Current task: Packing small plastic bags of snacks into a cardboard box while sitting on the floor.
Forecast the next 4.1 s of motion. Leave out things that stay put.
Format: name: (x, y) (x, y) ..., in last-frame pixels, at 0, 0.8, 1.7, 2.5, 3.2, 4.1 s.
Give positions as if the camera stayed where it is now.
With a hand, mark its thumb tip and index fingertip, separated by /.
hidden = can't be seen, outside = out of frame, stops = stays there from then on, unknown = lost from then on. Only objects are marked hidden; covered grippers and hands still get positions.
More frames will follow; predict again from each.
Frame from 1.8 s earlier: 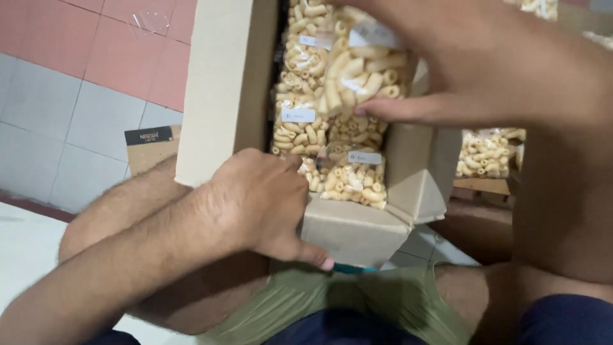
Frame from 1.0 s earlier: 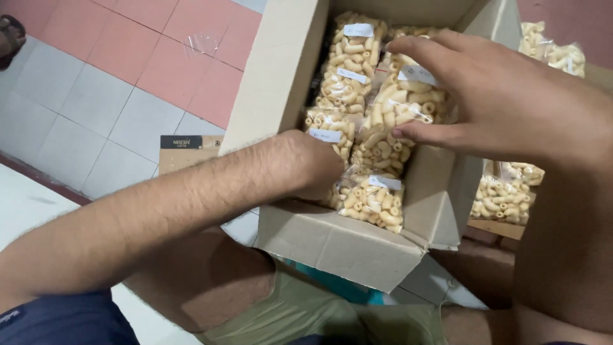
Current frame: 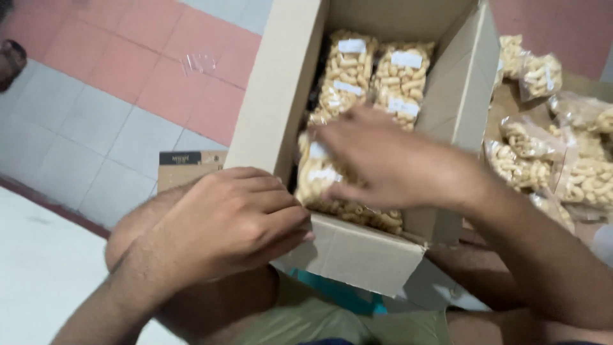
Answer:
small clear bag of macaroni snacks: (324, 172) (318, 136) (317, 179) stops
small clear bag of macaroni snacks: (552, 209) (552, 209) (552, 209) (552, 209) hidden (572, 215)
left hand: (303, 229)/(282, 227) (297, 225)/(286, 214) (310, 218)/(283, 213) (341, 225)/(320, 222) (330, 215)/(318, 211) (342, 225)/(330, 212)
right hand: (326, 197)/(311, 141) (308, 198)/(308, 177) (465, 158)/(427, 147) outside (546, 224)/(554, 181) (559, 229)/(556, 193)

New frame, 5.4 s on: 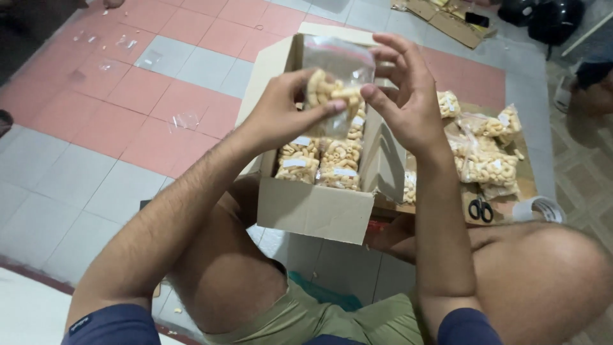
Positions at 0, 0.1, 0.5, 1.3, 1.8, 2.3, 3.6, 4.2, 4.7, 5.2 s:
small clear bag of macaroni snacks: (335, 88) (328, 79) (317, 73) (335, 83) (344, 84) (336, 89) (328, 80) (327, 90) (357, 77) (338, 129)
left hand: (343, 106)/(339, 92) (341, 92)/(334, 86) (325, 75)/(322, 80) (342, 83)/(331, 86) (350, 91)/(341, 71) (325, 73)/(320, 75) (315, 47)/(310, 76) (298, 73)/(309, 49) (339, 102)/(348, 54) (328, 143)/(331, 136)
right hand: (363, 81)/(375, 40) (351, 84)/(371, 37) (325, 111)/(327, 98) (465, 74)/(461, 67) (365, 78)/(365, 73) (355, 77)/(358, 73) (319, 108)/(343, 60) (325, 111)/(348, 68) (342, 91)/(377, 60) (333, 155)/(326, 107)

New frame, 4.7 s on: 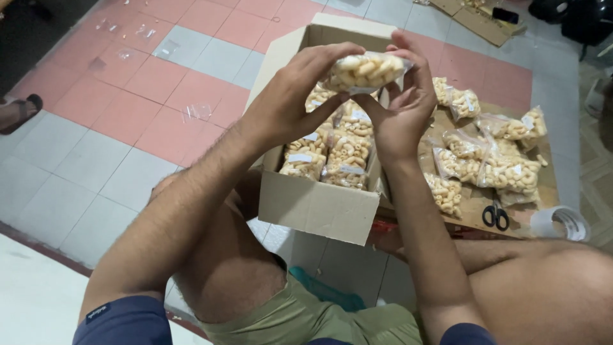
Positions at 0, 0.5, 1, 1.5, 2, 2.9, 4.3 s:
small clear bag of macaroni snacks: (366, 71) (344, 124) (339, 166) (335, 170) (345, 149) (355, 80) (371, 87)
left hand: (346, 97)/(356, 46) (334, 141)/(337, 132) (303, 167)/(306, 159) (302, 177)/(310, 162) (299, 183)/(309, 160) (307, 147)/(321, 119) (310, 133)/(292, 111)
right hand: (350, 86)/(389, 54) (338, 153)/(334, 102) (339, 175)/(328, 151) (331, 192)/(330, 156) (339, 173)/(337, 132) (362, 87)/(364, 61) (422, 125)/(416, 118)

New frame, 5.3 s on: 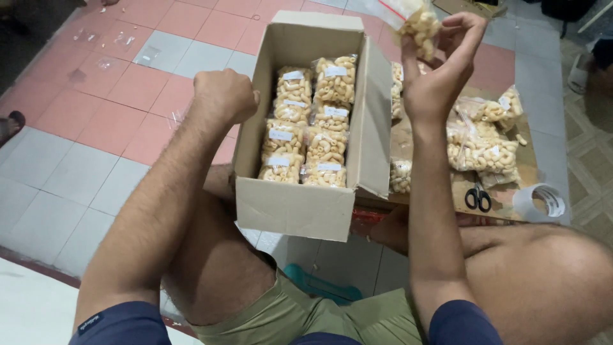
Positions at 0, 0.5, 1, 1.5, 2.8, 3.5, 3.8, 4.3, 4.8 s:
small clear bag of macaroni snacks: (417, 27) (325, 52) (302, 55) (315, 76) (315, 72) (312, 71) (318, 69) (319, 63) (280, 57)
left hand: (258, 90)/(236, 101) (334, 92)/(317, 42) (295, 57)/(297, 39) (311, 76)/(313, 54) (313, 77)/(309, 58) (299, 76)/(291, 50) (308, 70)/(288, 36) (306, 79)/(291, 46) (274, 61)/(253, 38)
right hand: (407, 30)/(444, 26) (317, 81)/(334, 62) (334, 63)/(342, 47) (334, 67)/(330, 62) (332, 69)/(346, 54) (295, 98)/(316, 54) (304, 86)/(323, 55) (308, 79)/(334, 46) (346, 61)/(354, 47)

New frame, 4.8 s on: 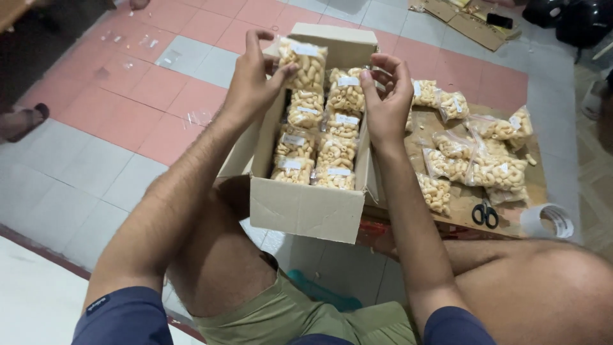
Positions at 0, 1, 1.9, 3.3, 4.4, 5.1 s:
small clear bag of macaroni snacks: (302, 64) (317, 89) (317, 88) (313, 83) (295, 82) (295, 82)
small clear bag of macaroni snacks: hidden hidden hidden hidden (439, 51) (301, 104)
left hand: (296, 67)/(278, 45) (304, 95)/(304, 93) (304, 101)/(318, 86) (306, 116)/(311, 85) (318, 112)/(313, 105) (287, 113)/(286, 92)
right hand: (365, 70)/(373, 58) (373, 68)/(361, 70) (371, 70)/(360, 70) (419, 115)/(414, 103) (407, 79)/(442, 63) (311, 119)/(314, 98)

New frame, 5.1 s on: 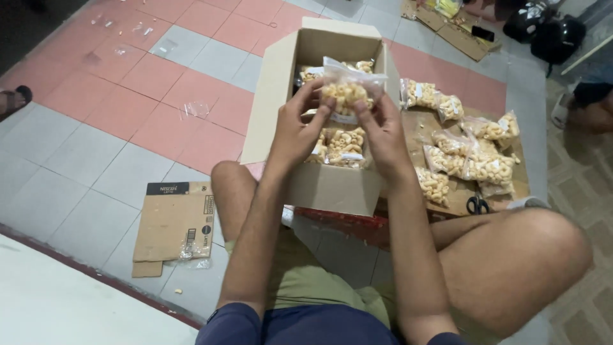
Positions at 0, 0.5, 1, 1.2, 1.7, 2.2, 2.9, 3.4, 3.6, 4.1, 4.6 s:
small clear bag of macaroni snacks: (348, 94) (350, 103) (346, 110) (347, 110) (343, 116) (344, 115) (348, 105) (333, 106) (332, 107) (338, 108) (340, 109)
left hand: (339, 101)/(337, 83) (348, 105)/(345, 94) (344, 107)/(340, 104) (345, 108)/(340, 102) (335, 101)/(334, 101) (332, 98)/(332, 103) (346, 110)/(342, 101) (331, 94)/(326, 107) (327, 96)/(327, 103) (331, 98)/(333, 102) (326, 105)/(308, 71)
right hand: (354, 108)/(356, 91) (351, 104)/(352, 92) (347, 97)/(349, 98) (345, 93)/(344, 93) (349, 99)/(344, 99) (361, 93)/(343, 99) (356, 100)/(380, 75) (317, 152)/(334, 79) (318, 141)/(335, 80) (325, 138)/(336, 87) (323, 135)/(339, 94)

